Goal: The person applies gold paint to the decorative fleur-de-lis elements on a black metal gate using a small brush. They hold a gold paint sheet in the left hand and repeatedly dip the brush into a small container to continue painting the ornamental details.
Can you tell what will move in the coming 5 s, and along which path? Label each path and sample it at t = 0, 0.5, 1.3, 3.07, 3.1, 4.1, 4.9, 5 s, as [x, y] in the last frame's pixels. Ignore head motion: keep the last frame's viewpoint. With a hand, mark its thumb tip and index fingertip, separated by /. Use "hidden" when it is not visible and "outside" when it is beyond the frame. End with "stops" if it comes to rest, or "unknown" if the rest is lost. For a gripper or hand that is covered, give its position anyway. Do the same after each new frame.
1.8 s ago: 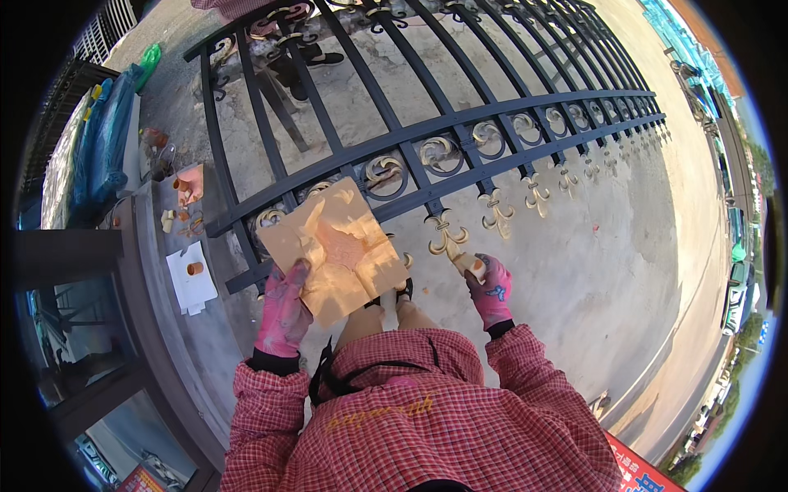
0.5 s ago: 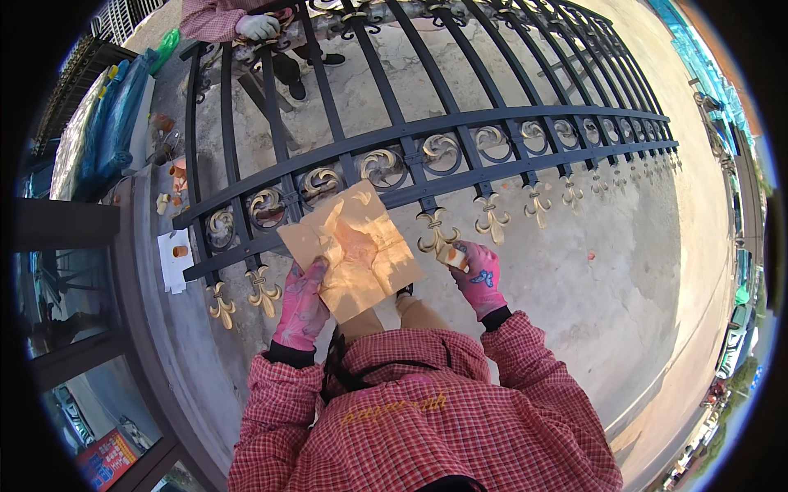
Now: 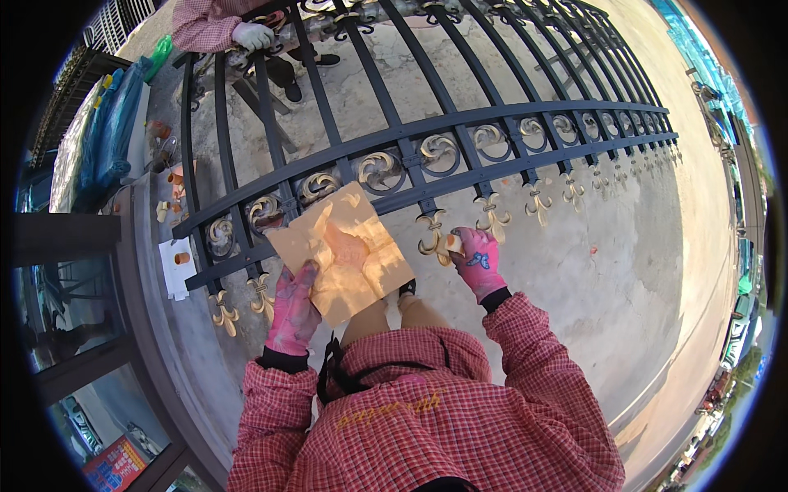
square gold paint sheet: [341, 252] [328, 243] [313, 241] [314, 229] [315, 228] [390, 229] [432, 244] [429, 244]
small paint-stained sponge brush: [452, 244] [471, 226] [446, 237] [463, 235] [462, 235] [445, 282] [488, 238] [481, 250]
left hand: [312, 264]/[311, 245] [300, 253]/[300, 235] [284, 249]/[288, 232] [282, 237]/[285, 220] [283, 237]/[286, 220] [363, 242]/[356, 226] [404, 248]/[404, 228] [404, 246]/[403, 227]
right hand: [453, 254]/[459, 231] [465, 242]/[472, 223] [443, 250]/[450, 230] [457, 243]/[469, 229] [458, 246]/[469, 231] [452, 280]/[446, 267] [484, 255]/[494, 221] [485, 260]/[491, 228]

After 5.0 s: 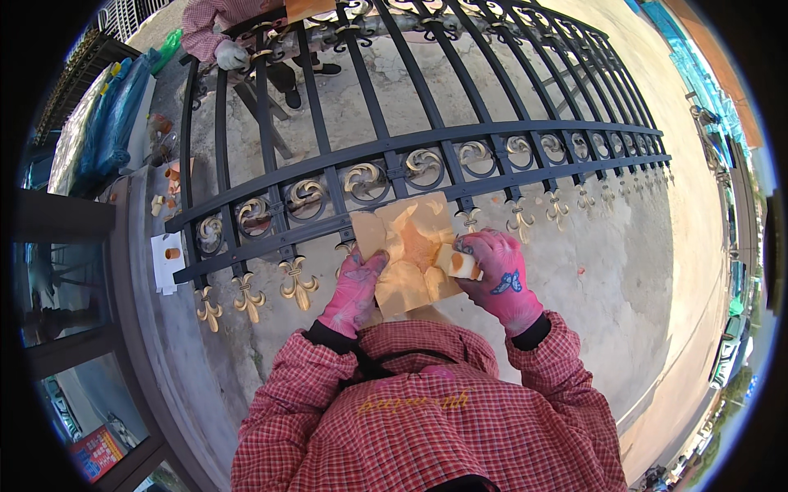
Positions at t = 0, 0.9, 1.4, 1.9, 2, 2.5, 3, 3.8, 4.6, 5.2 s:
square gold paint sheet: [408, 255] [380, 237] [370, 238] [366, 239] [364, 241] [361, 238] [356, 239] [352, 239] [482, 227] [447, 202]
small paint-stained sponge brush: [457, 262] [482, 254] [498, 226] [469, 234] [465, 240] [479, 222] [482, 221] [480, 228] [543, 221] [559, 214]
left hand: [383, 256]/[383, 238] [353, 243]/[351, 229] [344, 247]/[341, 231] [340, 248]/[336, 233] [338, 249]/[334, 235] [333, 247]/[330, 233] [330, 248]/[327, 230] [325, 245]/[324, 229] [463, 232]/[454, 215] [424, 209]/[414, 197]
right hand: [460, 273]/[466, 241] [483, 262]/[490, 243] [495, 238]/[501, 220] [471, 246]/[474, 224] [469, 250]/[468, 230] [477, 233]/[487, 217] [477, 230]/[489, 218] [480, 236]/[493, 221] [538, 237]/[545, 205] [555, 223]/[561, 206]

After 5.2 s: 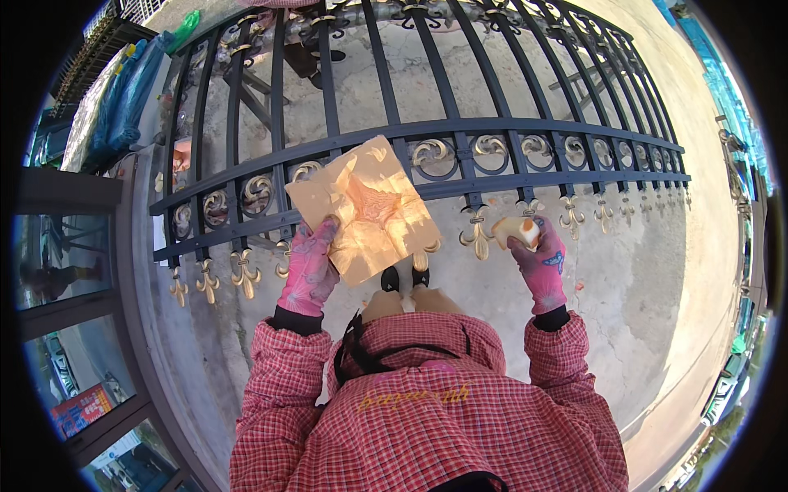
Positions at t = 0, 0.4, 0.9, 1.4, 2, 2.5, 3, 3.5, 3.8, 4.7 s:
square gold paint sheet: [364, 210] [346, 222] [354, 221] [353, 220] [349, 222] [346, 217] [345, 216] [341, 213] [339, 214] [348, 221]
small paint-stained sponge brush: [517, 231] [508, 254] [504, 227] [488, 234] [469, 244] [493, 218] [489, 217] [476, 222] [474, 218] [478, 242]
left hand: [332, 218]/[332, 202] [315, 231]/[319, 214] [320, 228]/[322, 211] [320, 229]/[323, 212] [317, 230]/[319, 214] [314, 226]/[317, 209] [313, 222]/[315, 206] [311, 221]/[313, 205] [309, 222]/[313, 206] [319, 228]/[322, 213]
right hand: [510, 241]/[523, 222] [499, 262]/[513, 247] [502, 238]/[511, 220] [490, 244]/[496, 223] [476, 248]/[473, 227] [491, 227]/[501, 210] [490, 225]/[500, 209] [475, 230]/[489, 216] [467, 226]/[482, 213] [478, 252]/[487, 234]

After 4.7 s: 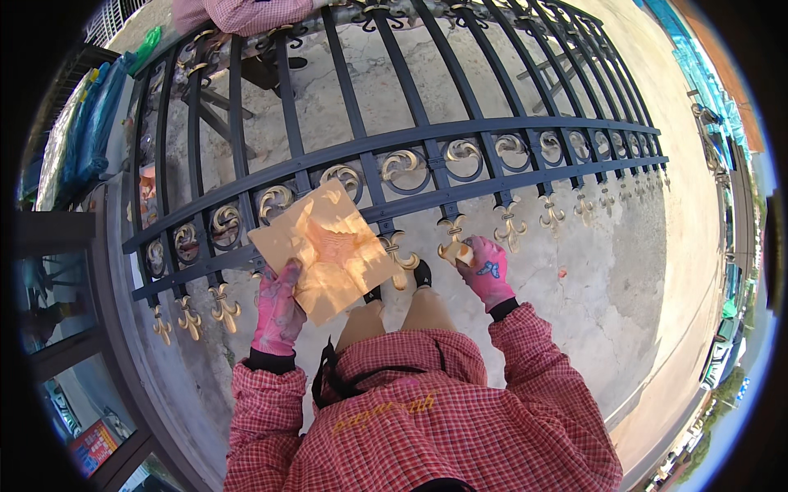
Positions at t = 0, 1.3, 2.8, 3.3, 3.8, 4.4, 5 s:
square gold paint sheet: [324, 251] [439, 235] [418, 242] [413, 245] [414, 239] [408, 237] [392, 234]
small paint-stained sponge brush: [458, 252] [539, 232] [499, 228] [512, 229] [517, 207] [502, 215] [513, 224]
left hand: [294, 262]/[295, 243] [416, 246]/[407, 229] [395, 254]/[384, 235] [388, 256]/[379, 238] [386, 250]/[378, 232] [380, 247]/[373, 231] [364, 245]/[358, 228]
right hand: [459, 262]/[467, 243] [533, 241]/[542, 223] [503, 237]/[504, 215] [507, 238]/[514, 221] [517, 215]/[525, 200] [497, 223]/[511, 212] [509, 232]/[521, 219]

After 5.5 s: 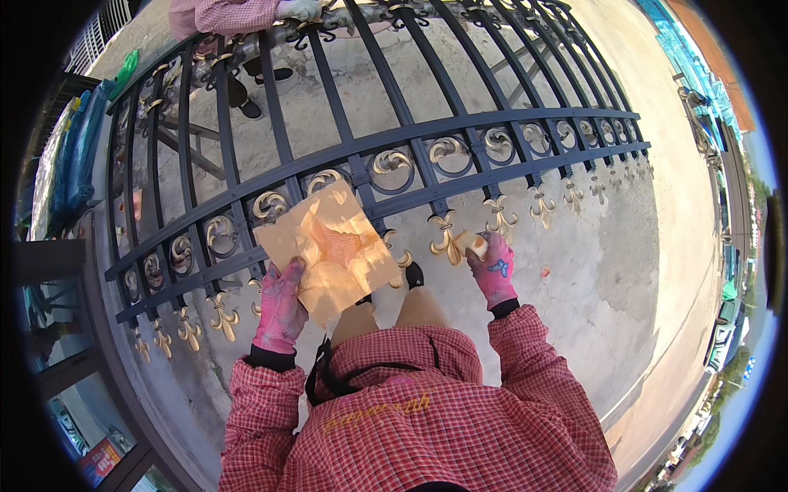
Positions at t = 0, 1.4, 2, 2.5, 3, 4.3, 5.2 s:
square gold paint sheet: [329, 252] [422, 234] [418, 240] [416, 243] [406, 243] [393, 240] [403, 232]
small paint-stained sponge brush: [472, 244] [508, 243] [510, 222] [498, 228] [494, 220] [493, 213] [516, 253]
left hand: [299, 261]/[299, 244] [400, 243]/[390, 228] [394, 252]/[386, 235] [391, 255]/[382, 237] [384, 259]/[373, 242] [368, 252]/[361, 236] [376, 239]/[371, 226]
right hand: [464, 259]/[475, 242] [507, 251]/[512, 233] [514, 227]/[516, 208] [497, 238]/[498, 218] [498, 234]/[494, 213] [490, 222]/[501, 206] [508, 261]/[521, 250]

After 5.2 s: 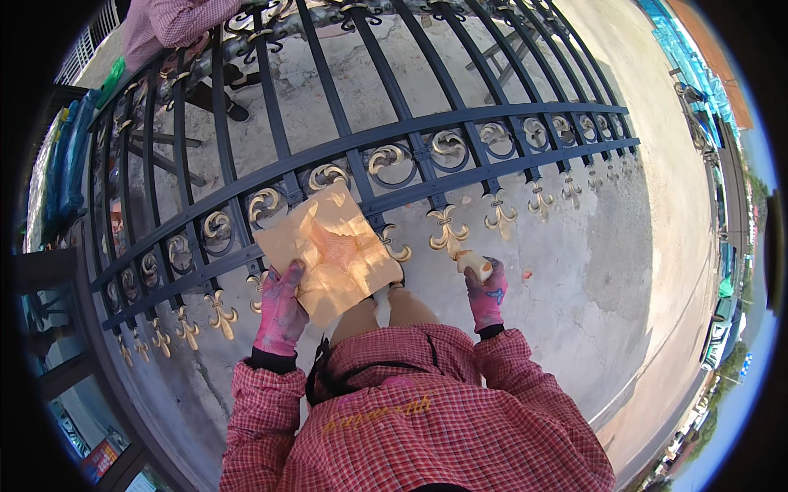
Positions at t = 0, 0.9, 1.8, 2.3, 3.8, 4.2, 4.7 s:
square gold paint sheet: [329, 253] [473, 229] [417, 227] [408, 224] [401, 221] [396, 223] [392, 224]
small paint-stained sponge brush: [474, 264] [520, 225] [515, 210] [490, 221] [498, 203] [489, 205] [501, 220]
left hand: [298, 263]/[299, 247] [449, 238]/[444, 220] [392, 237]/[385, 222] [384, 237]/[375, 221] [377, 232]/[369, 221] [370, 234]/[363, 220] [366, 232]/[360, 218]
right hand: [465, 273]/[481, 261] [523, 235]/[522, 206] [515, 223]/[515, 203] [496, 227]/[494, 205] [490, 214]/[503, 197] [487, 214]/[500, 200] [498, 228]/[505, 211]

